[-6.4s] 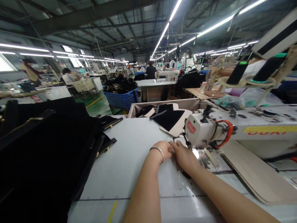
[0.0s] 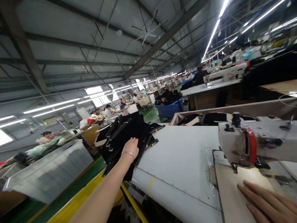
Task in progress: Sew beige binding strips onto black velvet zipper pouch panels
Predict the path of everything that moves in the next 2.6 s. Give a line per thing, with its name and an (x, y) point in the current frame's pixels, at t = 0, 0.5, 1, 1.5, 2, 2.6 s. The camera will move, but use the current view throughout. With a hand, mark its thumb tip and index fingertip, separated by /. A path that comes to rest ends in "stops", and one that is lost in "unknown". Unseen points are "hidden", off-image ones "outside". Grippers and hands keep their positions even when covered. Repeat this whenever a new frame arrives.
black velvet zipper panel: (132, 131) (182, 159) (192, 202) (221, 220) (224, 218) (224, 214)
left hand: (136, 144)/(139, 138) (193, 173)/(196, 174) (206, 163)/(204, 161) (223, 169)/(224, 169) (229, 171)/(230, 173) (230, 169)/(231, 172)

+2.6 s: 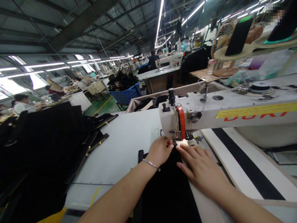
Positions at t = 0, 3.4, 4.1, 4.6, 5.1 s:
beige fabric panel: (204, 201) hidden (187, 153) (187, 152) (184, 146)
black velvet zipper panel: (167, 189) (159, 163) (157, 143) (156, 140) (154, 132)
left hand: (172, 145)/(173, 147) (183, 221)/(188, 213) (177, 175)/(183, 172) (176, 172)/(183, 169) (173, 157)/(179, 156)

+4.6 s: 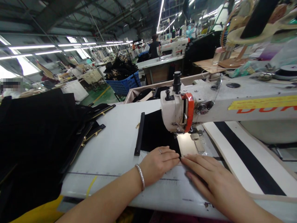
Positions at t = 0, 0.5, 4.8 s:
beige fabric panel: (187, 146) (184, 139) hidden
black velvet zipper panel: (155, 132) (153, 124) hidden
beige panel with black stripe: (247, 158) (247, 158) (176, 170)
left hand: (175, 165)/(182, 162) (172, 150)/(178, 149) (159, 152)/(163, 142)
right hand: (192, 175)/(183, 159) (184, 162)/(179, 149) unknown

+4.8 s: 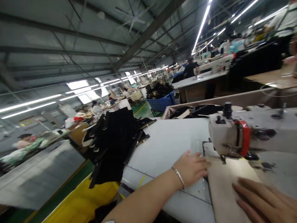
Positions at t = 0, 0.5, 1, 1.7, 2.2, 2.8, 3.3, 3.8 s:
beige panel with black stripe: (230, 195) (230, 196) (230, 197) outside outside outside outside outside
black velvet zipper panel: hidden (120, 118) (136, 114) (183, 192) (214, 210) (214, 208) (214, 207) (210, 205)
left hand: (204, 171)/(209, 163) (128, 126)/(126, 123) (141, 131)/(144, 127) (189, 149)/(186, 149) (219, 168)/(221, 166) (217, 160)/(219, 162) (219, 164)/(222, 162) (220, 171)/(228, 169)

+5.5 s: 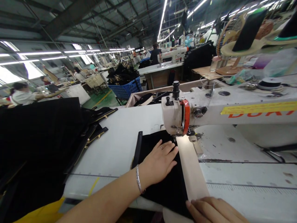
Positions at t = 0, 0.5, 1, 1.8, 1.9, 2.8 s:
beige panel with black stripe: hidden hidden hidden (186, 148) (185, 146) (182, 140)
black velvet zipper panel: (160, 167) (158, 156) (157, 151) (155, 132) (154, 129) (152, 120)
left hand: (177, 164)/(181, 151) (178, 203)/(186, 199) (179, 192)/(186, 192) (172, 157)/(179, 157) (171, 154)/(178, 154) (170, 140)/(174, 141)

